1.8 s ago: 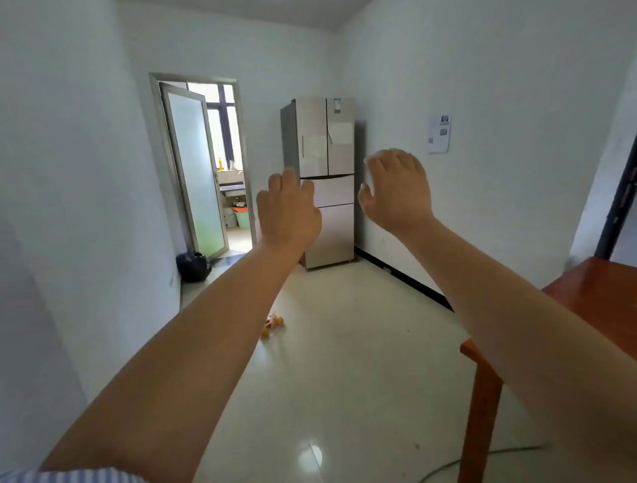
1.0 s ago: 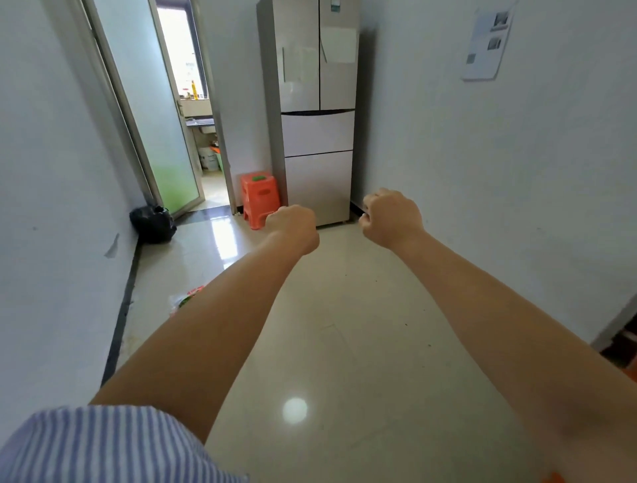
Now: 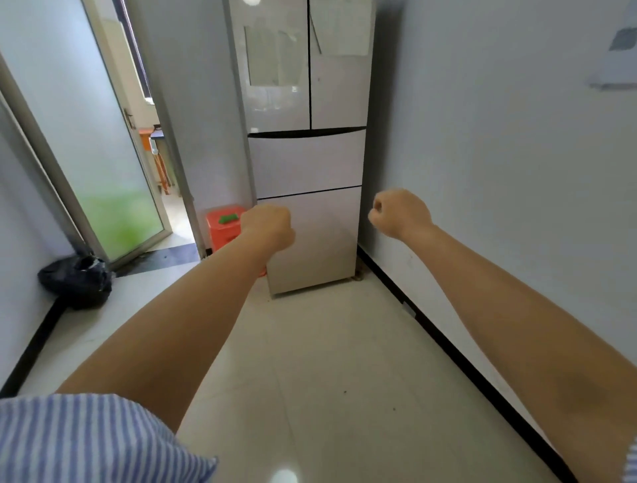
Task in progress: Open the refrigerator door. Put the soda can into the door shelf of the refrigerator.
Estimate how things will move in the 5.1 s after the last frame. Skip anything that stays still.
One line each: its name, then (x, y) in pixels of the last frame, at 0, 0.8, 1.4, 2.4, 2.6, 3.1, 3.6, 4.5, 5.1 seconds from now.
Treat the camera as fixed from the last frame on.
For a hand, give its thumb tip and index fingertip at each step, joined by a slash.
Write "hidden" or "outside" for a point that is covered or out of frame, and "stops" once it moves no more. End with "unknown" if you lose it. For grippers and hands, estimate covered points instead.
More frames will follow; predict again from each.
left upper refrigerator door: (274, 65) (274, 65) (274, 65) (296, 86) (290, 85) (268, 58) (244, 79) hidden hidden
right upper refrigerator door: (340, 63) (340, 63) (340, 63) (355, 84) (366, 84) (373, 69) hidden hidden hidden
left hand: (282, 226)/(277, 225) (295, 147)/(292, 152) (300, 128)/(302, 133) (288, 134)/(288, 140) (297, 135)/(287, 137) (279, 137)/(268, 125) (192, 160)/(181, 158) outside outside
right hand: (379, 207)/(381, 212) (332, 135)/(334, 139) (318, 121)/(319, 130) (344, 126)/(340, 130) (365, 127)/(361, 129) (322, 125)/(318, 126) (220, 133)/(210, 128) (5, 285)/outside outside

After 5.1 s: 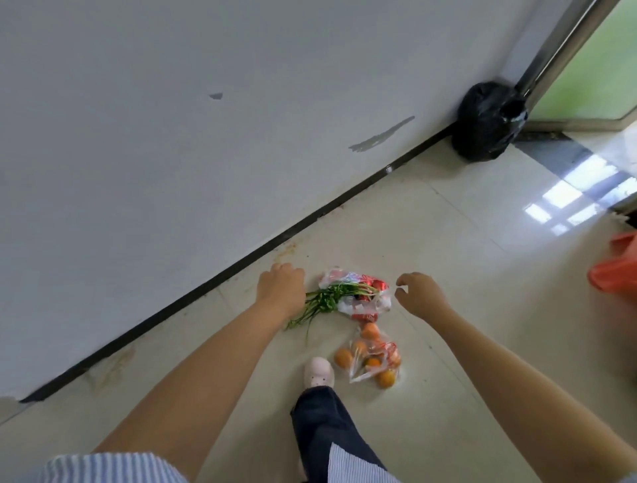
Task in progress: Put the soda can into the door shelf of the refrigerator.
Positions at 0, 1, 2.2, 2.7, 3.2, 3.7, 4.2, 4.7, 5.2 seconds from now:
red cola can: hidden hidden (355, 307) (365, 309) (364, 310) (357, 300) (354, 281) (351, 277) (347, 277)
bunch of green onions and cilantro: (326, 298) (336, 291) (330, 301) (330, 303) (329, 305) (329, 320) stops
left hand: (295, 281)/(297, 273) (325, 299)/(327, 291) (347, 292)/(356, 277) (344, 289)/(356, 278) (341, 289)/(353, 279) (356, 293)/(361, 290) (358, 285)/(360, 267) (349, 288)/(355, 271) (347, 286)/(354, 270)
right hand: (401, 288)/(398, 284) (358, 310)/(359, 295) (368, 300)/(366, 299) (351, 310)/(354, 304) (349, 321)/(353, 314) (359, 309)/(370, 300) (377, 297)/(377, 297) (379, 283)/(383, 284) (369, 287)/(387, 283)

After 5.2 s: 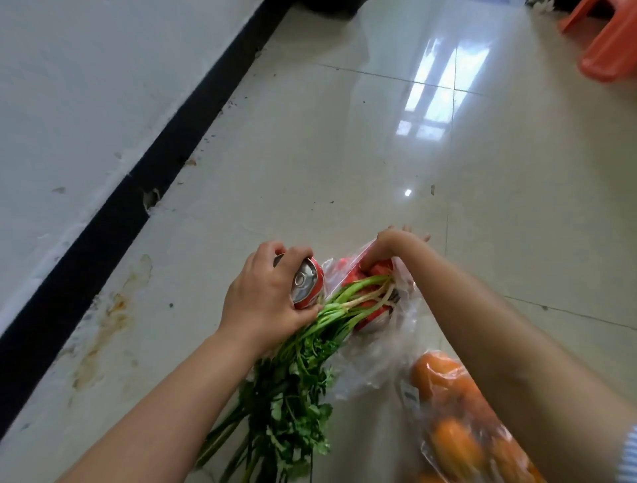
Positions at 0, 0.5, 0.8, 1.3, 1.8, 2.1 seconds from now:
red cola can: (304, 281) (333, 301) (347, 319) (359, 324) hidden hidden
red cola can: (376, 271) (416, 315) (397, 337) (449, 307) hidden hidden
clear plastic bag with red print for cans: (363, 319) (382, 333) stops
left hand: (319, 306)/(308, 248) (344, 330)/(340, 264) (359, 343)/(354, 277) (373, 352)/(358, 273) unknown
right hand: (356, 270)/(380, 240) (416, 366)/(417, 309) (390, 340)/(384, 300) (437, 304)/(446, 263) unknown

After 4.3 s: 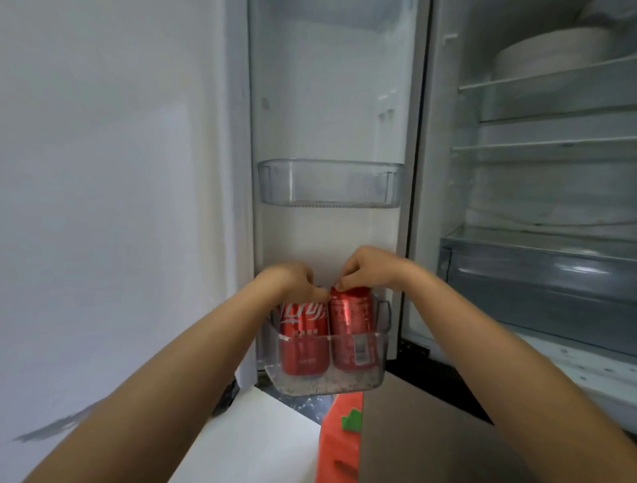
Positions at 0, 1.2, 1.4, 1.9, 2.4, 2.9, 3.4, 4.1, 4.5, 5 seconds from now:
red cola can: (353, 328) (356, 309) (356, 309) hidden hidden hidden hidden hidden hidden hidden
left hand: (327, 295)/(306, 293) (147, 320)/(157, 311) outside outside outside outside outside outside outside outside
right hand: (337, 287)/(339, 290) (228, 295)/(225, 286) (32, 347)/(43, 332) outside outside outside outside outside outside outside

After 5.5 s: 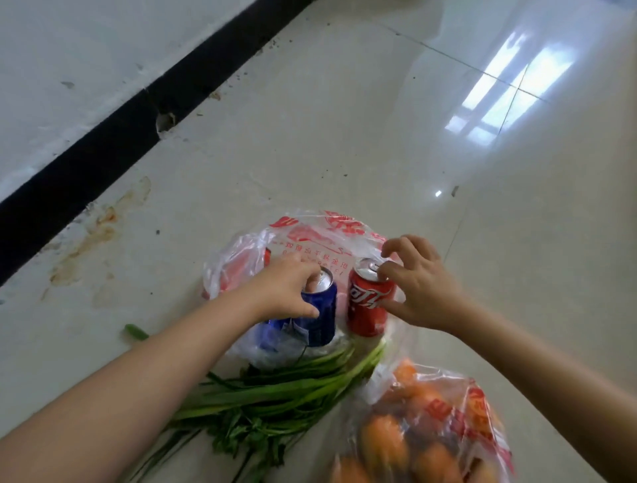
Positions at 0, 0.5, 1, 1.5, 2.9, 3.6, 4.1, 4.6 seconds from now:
red cola can: (369, 298) (371, 307) (375, 314) (392, 302) hidden hidden hidden hidden
blue Pepsi can: (317, 306) (315, 324) (312, 322) (319, 330) hidden hidden hidden hidden
left hand: (321, 310)/(313, 287) (317, 345)/(319, 288) (318, 338)/(312, 282) (317, 350)/(320, 295) unknown
right hand: (376, 307)/(382, 286) (371, 317)/(354, 272) (392, 318)/(356, 279) (421, 318)/(391, 271) unknown

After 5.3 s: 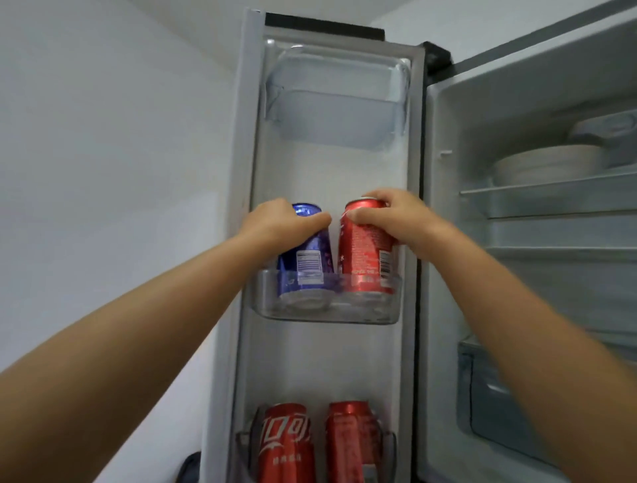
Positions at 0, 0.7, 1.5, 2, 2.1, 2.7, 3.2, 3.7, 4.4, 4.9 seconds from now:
red cola can: (366, 249) (354, 264) (326, 284) hidden hidden hidden hidden hidden hidden hidden
blue Pepsi can: (306, 255) (303, 260) (267, 277) hidden hidden hidden hidden hidden hidden hidden
left hand: (325, 216)/(298, 233) (289, 229)/(282, 238) outside unknown
right hand: (343, 216)/(347, 206) (341, 239)/(345, 229) outside outside outside outside outside outside outside outside

